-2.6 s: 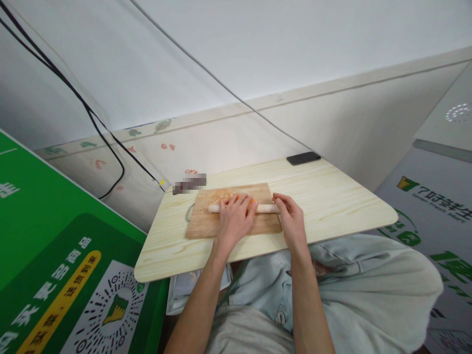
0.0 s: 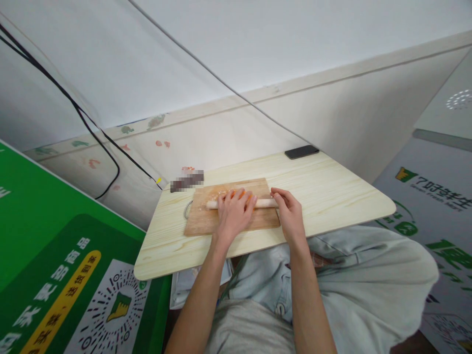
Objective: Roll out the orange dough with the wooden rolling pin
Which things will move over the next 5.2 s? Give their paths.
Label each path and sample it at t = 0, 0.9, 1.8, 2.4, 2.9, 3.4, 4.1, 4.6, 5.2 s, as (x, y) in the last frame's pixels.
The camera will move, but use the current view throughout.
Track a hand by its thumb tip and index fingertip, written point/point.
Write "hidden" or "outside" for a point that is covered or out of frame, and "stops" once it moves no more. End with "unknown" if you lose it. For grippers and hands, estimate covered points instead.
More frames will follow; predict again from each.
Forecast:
left hand: (254, 198)/(253, 196) (254, 204)/(252, 200) (253, 199)/(253, 193) (254, 196)/(252, 198) (254, 199)/(253, 198) (259, 206)/(254, 198) (261, 203)/(254, 198) (257, 204)/(255, 199) (256, 208)/(252, 198)

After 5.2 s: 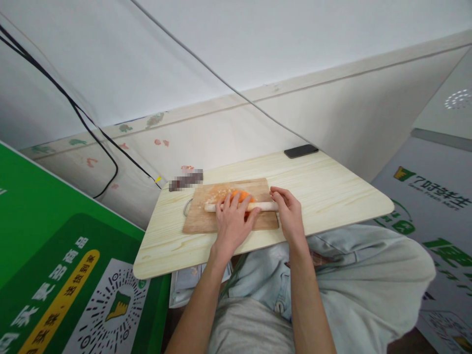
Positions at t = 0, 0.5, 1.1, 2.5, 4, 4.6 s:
wooden rolling pin: (242, 206) (241, 204) (241, 197) (240, 204) (241, 201) (241, 205)
left hand: (255, 207)/(251, 197) (255, 202)/(249, 191) (252, 185)/(249, 182) (253, 204)/(249, 192) (252, 197)/(249, 188) (251, 205)/(252, 195)

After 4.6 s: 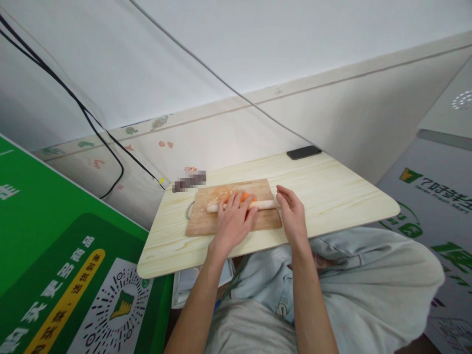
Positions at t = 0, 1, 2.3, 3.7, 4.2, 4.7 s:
wooden rolling pin: (243, 206) (245, 206) (244, 204) (269, 186) stops
left hand: (253, 206)/(254, 196) (252, 205)/(253, 193) (257, 206)/(251, 193) (257, 207)/(235, 183) (252, 208)/(247, 187) (252, 208)/(250, 195)
right hand: (276, 193)/(275, 187) (282, 189)/(275, 186) (262, 203)/(260, 194) (290, 189)/(291, 190) stops

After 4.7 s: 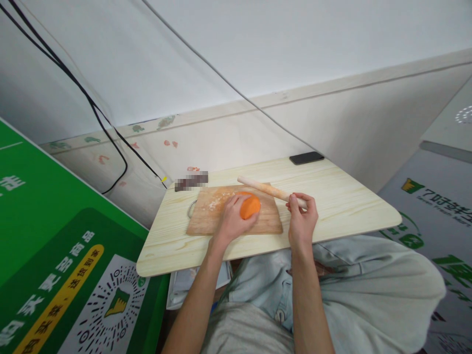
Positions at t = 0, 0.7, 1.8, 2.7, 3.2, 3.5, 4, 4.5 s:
wooden rolling pin: (271, 191) (260, 194) (255, 197) (250, 202) (248, 209) (248, 218) (249, 207) (248, 213)
left hand: (254, 211)/(253, 197) (252, 210)/(255, 202) (257, 208)/(244, 196) (263, 197)/(258, 197) (262, 201)/(260, 198) (259, 216)/(259, 203) (260, 198)/(261, 190) (259, 210)/(262, 200)
right hand: (292, 193)/(294, 195) (279, 196)/(278, 195) (277, 196)/(273, 194) (275, 202)/(277, 188) (286, 193)/(287, 188) stops

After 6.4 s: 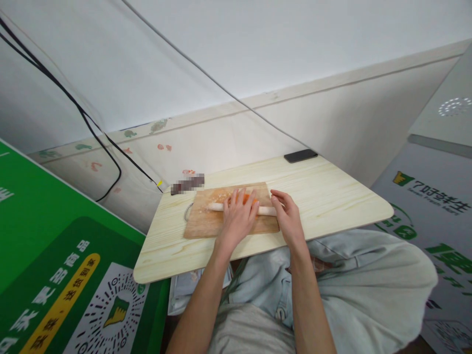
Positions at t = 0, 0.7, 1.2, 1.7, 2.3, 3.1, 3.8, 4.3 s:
wooden rolling pin: (243, 209) (242, 214) (242, 209) (243, 215) (242, 216) (246, 219) (243, 218) (242, 212)
left hand: (256, 204)/(256, 192) (254, 214)/(256, 201) (256, 203)/(257, 196) (256, 218)/(256, 202) (244, 215)/(247, 202) (225, 211)/(230, 203) (225, 212)/(229, 203) (229, 203)/(231, 196)
right hand: (272, 195)/(270, 192) (267, 199)/(267, 195) (270, 198)/(269, 194) (271, 196)/(268, 194) (269, 200)/(269, 195) (271, 211)/(259, 204) (273, 205)/(264, 199) (272, 197)/(270, 195)

